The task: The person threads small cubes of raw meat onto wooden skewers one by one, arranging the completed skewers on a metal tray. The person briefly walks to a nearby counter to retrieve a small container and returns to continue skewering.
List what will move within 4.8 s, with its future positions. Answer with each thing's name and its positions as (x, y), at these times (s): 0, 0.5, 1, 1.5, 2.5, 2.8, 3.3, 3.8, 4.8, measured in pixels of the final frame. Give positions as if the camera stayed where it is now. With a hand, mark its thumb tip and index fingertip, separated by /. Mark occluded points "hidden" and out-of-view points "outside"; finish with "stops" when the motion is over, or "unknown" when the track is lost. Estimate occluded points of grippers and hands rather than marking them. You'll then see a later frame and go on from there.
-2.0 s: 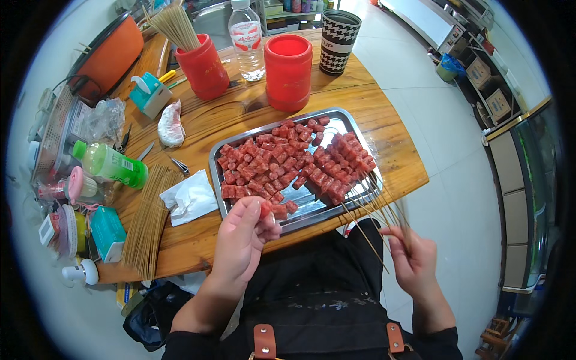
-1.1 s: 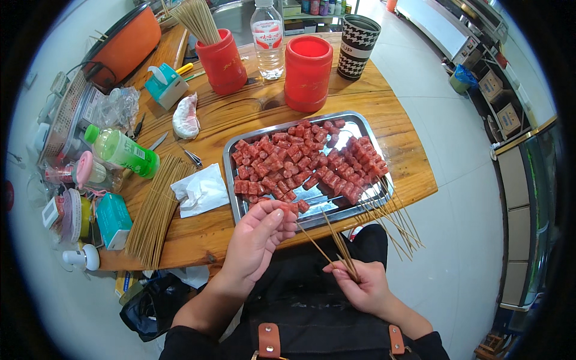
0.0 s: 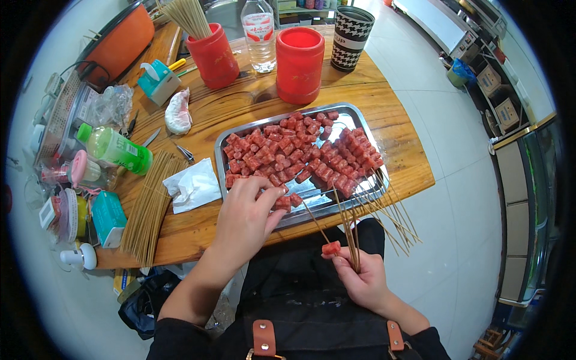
bunch of wooden skewers: (352, 245) (346, 249) (343, 251) (360, 244) (356, 244) (353, 245) (347, 249) (370, 240) (353, 248)
wooden skewer: (317, 225) (311, 235) (313, 238) (328, 227) (323, 230) (321, 234) (315, 239) (332, 219) (321, 236)
raw meat cube: (331, 249) (325, 255) (323, 258) (337, 249) (334, 251) (332, 254) (328, 258) (347, 242) (334, 254)
raw meat cube: (282, 203) (286, 194) (317, 238) (334, 238) (330, 241) (328, 245) (323, 249) (341, 231) (328, 245)
raw meat cube: hidden hidden (295, 199) (299, 197) (318, 224) (316, 227) (311, 233) (327, 213) (317, 229)
raw meat cube: hidden hidden hidden hidden hidden hidden (299, 208) (320, 203) (312, 221)
left hand: (278, 208)/(278, 193) (275, 194)/(277, 186) (310, 235)/(308, 229) (296, 200)/(300, 190) (282, 205)/(283, 194) (263, 181)/(264, 171) (291, 205)/(296, 205) (286, 204)/(293, 185) (276, 222)/(271, 214)
right hand: (337, 258)/(326, 251) (328, 267)/(320, 255) (325, 269)/(319, 261) (340, 256)/(333, 254) (336, 262)/(329, 256) (337, 261)/(328, 259) (332, 268)/(327, 263) (352, 258)/(354, 247) (338, 265)/(336, 258)

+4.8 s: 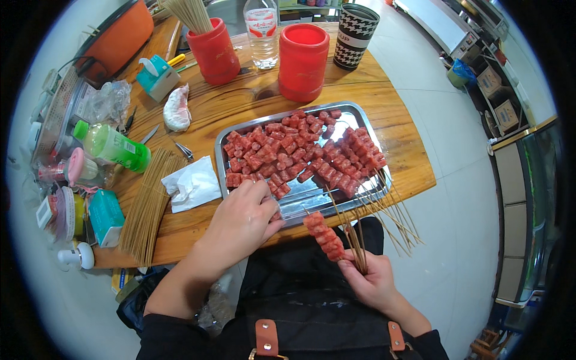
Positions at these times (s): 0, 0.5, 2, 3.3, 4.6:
bunch of wooden skewers: (356, 248) (355, 246) (389, 175) (349, 252) (347, 249)
wooden skewer: (324, 237) (322, 234) (326, 188) stops
raw meat cube: (275, 216) (296, 198) hidden hidden hidden
raw meat cube: hidden hidden hidden (296, 204) (330, 254)
left hand: (277, 222)/(273, 214) (287, 197)/(289, 191) (297, 184)/(299, 173) (281, 206)/(289, 203) (284, 200)/(291, 199)
right hand: (340, 265)/(337, 259) (339, 264)/(336, 259) (391, 211)/(387, 186) (334, 271)/(326, 258) (333, 262)/(327, 257)

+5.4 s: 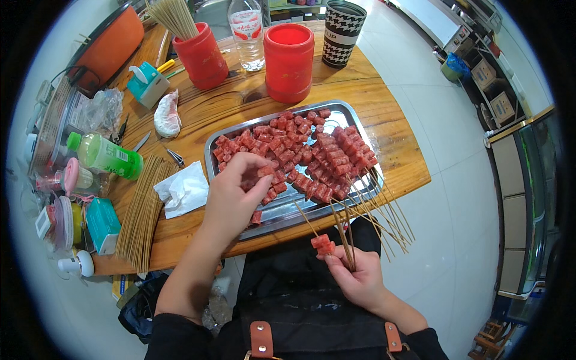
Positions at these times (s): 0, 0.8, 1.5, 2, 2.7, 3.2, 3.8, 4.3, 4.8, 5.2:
bunch of wooden skewers: (347, 245) (340, 254) (352, 245) (346, 246) (339, 253) (351, 245) (345, 245) (342, 248) (335, 246) (352, 167)
wooden skewer: (310, 225) (306, 240) (318, 230) (312, 232) (308, 243) (317, 231) (314, 233) (309, 239) (306, 234) (339, 160)
raw meat cube: (326, 249) (319, 259) (326, 248) (325, 252) (318, 259) (328, 248) (324, 250) (322, 256) (320, 250) hidden
raw meat cube: (320, 241) (314, 251) (323, 241) (320, 244) (314, 252) (323, 241) (320, 242) (316, 248) (313, 243) hidden
raw meat cube: (266, 173) (288, 208) (318, 230) (314, 234) (307, 242) (318, 231) (314, 234) (309, 238) (307, 234) hidden
raw meat cube: hidden hidden hidden (281, 185) (299, 224) (309, 216) (305, 218) (300, 224) (297, 222) hidden
raw meat cube: hidden hidden hidden hidden hidden hidden (260, 217) (282, 199) (288, 211) hidden
left hand: (274, 179)/(267, 167) (285, 208)/(284, 203) (305, 225)/(302, 211) (276, 184)/(282, 184) (293, 222)/(301, 221) (258, 204)/(262, 193) (255, 220)/(251, 212) (270, 199)/(278, 194) (278, 210)/(285, 202) (271, 193)/(274, 181)
right hand: (328, 258)/(322, 256) (321, 270)/(316, 265) (327, 259)/(323, 255) (327, 263)/(322, 257) (321, 270)/(318, 266) (332, 256)/(323, 255) (329, 258)/(320, 257) (325, 267)/(319, 260) (329, 271)/(327, 255) (377, 189)/(373, 175)

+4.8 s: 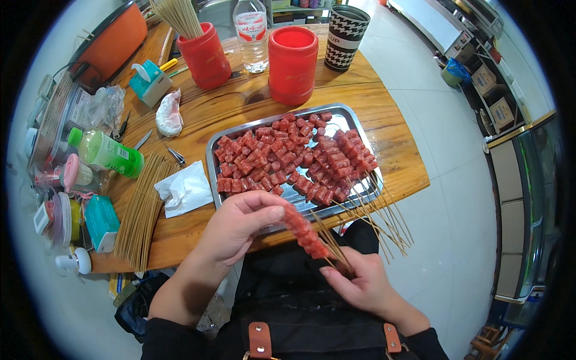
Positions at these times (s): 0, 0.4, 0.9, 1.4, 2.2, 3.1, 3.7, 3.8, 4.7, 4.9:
bunch of wooden skewers: (335, 247) (353, 170) (359, 243) (354, 249) (347, 257) (353, 250) (349, 250) (349, 250) (348, 249) (356, 246)
wooden skewer: (307, 236) (340, 163) hidden hidden hidden hidden hidden hidden hidden hidden
wooden skewer: hidden hidden (326, 218) (320, 228) (311, 243) (316, 226) (308, 228) (308, 228) (312, 237) (317, 229)
raw meat cube: hidden hidden (277, 184) (280, 181) (291, 210) (326, 246) (322, 248) (322, 248) (320, 252) (328, 247)
raw meat cube: hidden hidden hidden hidden hidden hidden (285, 192) (284, 192) (313, 240) (321, 235)
left hand: (280, 211)/(286, 203) (272, 194)/(275, 182) (270, 195)/(270, 179) (274, 180)/(278, 172) (283, 210)/(286, 203) (260, 192)/(268, 179) (279, 193)/(287, 192) (278, 193)/(287, 192) (305, 237)/(308, 231) (256, 211)/(259, 198)
right hand: (328, 273)/(327, 257) (376, 192)/(373, 178) (337, 259)/(331, 222) (335, 264)/(328, 252) (325, 276)/(317, 268) (331, 263)/(323, 256) (329, 267)/(320, 258) (328, 267)/(320, 258) (324, 267)/(317, 260) (333, 259)/(323, 258)

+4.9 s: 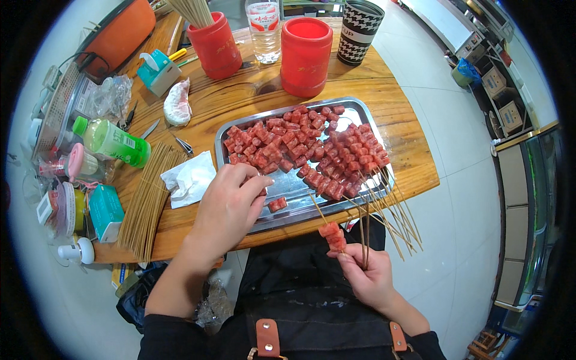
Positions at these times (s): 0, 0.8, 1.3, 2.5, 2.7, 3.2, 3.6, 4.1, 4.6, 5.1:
bunch of wooden skewers: (365, 243) (358, 247) (358, 250) (361, 247) (370, 240) (372, 242) (361, 246) (359, 250) (353, 254) (352, 218)
wooden skewer: (327, 224) (319, 228) (318, 233) (321, 227) (333, 220) (335, 223) (324, 228) (321, 236) (321, 240) (336, 181)
raw meat cube: (337, 243) (331, 246) (331, 251) (333, 248) (341, 238) (343, 241) (335, 246) (333, 252) (328, 256) hidden
raw meat cube: (330, 230) (322, 234) (322, 239) (326, 236) (336, 225) (338, 230) (327, 234) (326, 241) (322, 244) hidden
raw meat cube: hidden (286, 183) (295, 196) (320, 226) (333, 219) (334, 222) (324, 228) (321, 235) (318, 236) hidden
raw meat cube: hidden hidden hidden (302, 199) (330, 212) (332, 217) (320, 222) (319, 230) (315, 230) hidden
raw meat cube: hidden hidden hidden hidden hidden (294, 186) (297, 181) (303, 199) (311, 215) hidden
left hand: (265, 203)/(268, 190) (287, 185)/(289, 173) (287, 197)/(290, 191) (291, 205)/(293, 186) (299, 205)/(305, 185) (298, 196)/(301, 178) (291, 184)/(293, 171) (299, 199)/(299, 189) (312, 217)/(311, 209) (267, 181)/(269, 166)
right hand: (341, 255)/(332, 254) (334, 264)/(327, 256) (335, 268)/(328, 261) (336, 264)/(328, 255) (342, 254)/(335, 248) (344, 257)/(337, 250) (338, 262)/(330, 254) (334, 268)/(329, 260) (332, 268)/(325, 264) (372, 231)/(372, 220)

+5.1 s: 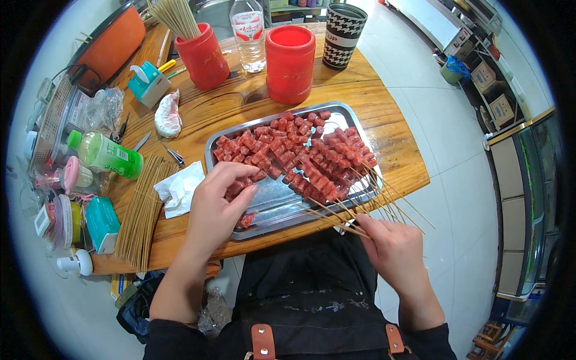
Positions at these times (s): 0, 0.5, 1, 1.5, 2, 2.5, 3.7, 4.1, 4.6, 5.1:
bunch of wooden skewers: (342, 220) (388, 246) (345, 247) (356, 243) (339, 246) (338, 249) (333, 248) (338, 247) (340, 253) (341, 257)
wooden skewer: hidden hidden (318, 235) (317, 228) (311, 239) (309, 237) (291, 229) (298, 231) (302, 240) (303, 248)
raw meat cube: hidden hidden (288, 186) (283, 188) (286, 205) (321, 249) (310, 251) (314, 250) (315, 256) (313, 263)
raw meat cube: hidden hidden hidden hidden hidden hidden (253, 195) (272, 197) (281, 210) (288, 226)
left hand: (256, 188)/(257, 174) (300, 158)/(304, 154) (284, 191)/(282, 175) (273, 192)/(281, 187) (277, 203)/(287, 200) (316, 248)/(320, 245) (244, 198)/(256, 181) (261, 196)/(263, 188) (273, 210)/(272, 203) (282, 225)/(278, 220)
right hand: (362, 233)/(362, 222) (366, 276)/(373, 227) (329, 258)/(322, 242) (333, 258)/(327, 255) (324, 264)/(319, 255) (322, 260)/(320, 258) (319, 258)/(309, 250) (321, 265)/(310, 252) (321, 271)/(310, 258) (317, 277)/(307, 264)

